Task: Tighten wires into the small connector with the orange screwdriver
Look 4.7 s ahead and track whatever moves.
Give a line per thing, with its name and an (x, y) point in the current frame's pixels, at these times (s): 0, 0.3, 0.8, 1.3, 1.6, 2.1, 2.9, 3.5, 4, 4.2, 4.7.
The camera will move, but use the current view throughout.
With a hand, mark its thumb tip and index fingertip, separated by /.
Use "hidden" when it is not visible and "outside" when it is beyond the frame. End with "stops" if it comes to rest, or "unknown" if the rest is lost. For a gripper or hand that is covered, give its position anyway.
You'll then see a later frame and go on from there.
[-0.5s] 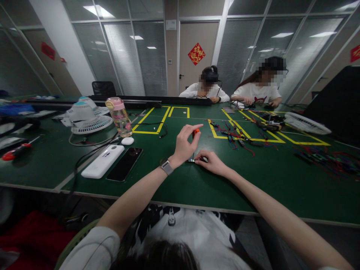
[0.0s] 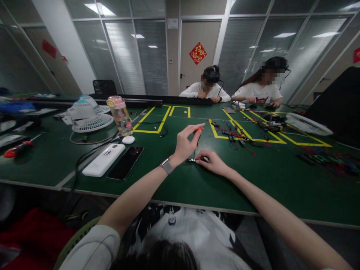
left hand: (201, 131)/(207, 126) (200, 130)/(207, 126) (200, 129)/(208, 126) (198, 128)/(206, 124) (201, 129)/(201, 126) (203, 130)/(200, 128) (199, 131)/(205, 123) (200, 130)/(201, 125) (208, 136)/(208, 132) (206, 133)/(211, 128) (205, 133)/(205, 130)

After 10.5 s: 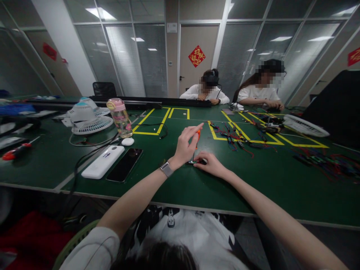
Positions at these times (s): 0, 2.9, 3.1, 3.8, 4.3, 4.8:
right hand: (194, 165)/(193, 163) (261, 211)/(212, 174) (209, 135)/(200, 135) (191, 165)/(183, 160) stops

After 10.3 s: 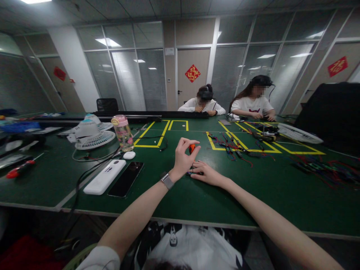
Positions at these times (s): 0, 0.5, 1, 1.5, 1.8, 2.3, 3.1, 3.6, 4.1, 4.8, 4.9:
left hand: (199, 146)/(199, 144) (198, 146)/(200, 141) (197, 146)/(199, 140) (196, 145)/(199, 138) (193, 145)/(200, 139) (193, 145)/(199, 138) (197, 147)/(199, 140) (194, 145)/(198, 138) (194, 145)/(199, 138) (193, 143)/(196, 139) (191, 143)/(196, 137)

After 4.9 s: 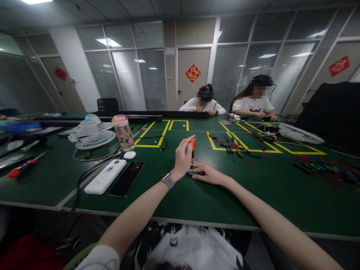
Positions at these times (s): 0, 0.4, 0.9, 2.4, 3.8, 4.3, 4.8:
orange and black screwdriver: (192, 151) (192, 151) (190, 150) (194, 150) (183, 142) (193, 162) (189, 168)
left hand: (191, 143)/(197, 137) (190, 143)/(195, 135) (191, 144)/(194, 135) (196, 147)/(199, 137) (185, 139)/(185, 126) (200, 169)/(195, 166) (194, 173)/(194, 171)
right hand: (192, 178)/(186, 172) (192, 178)/(186, 171) (193, 178)/(186, 172) (193, 178)/(193, 174) stops

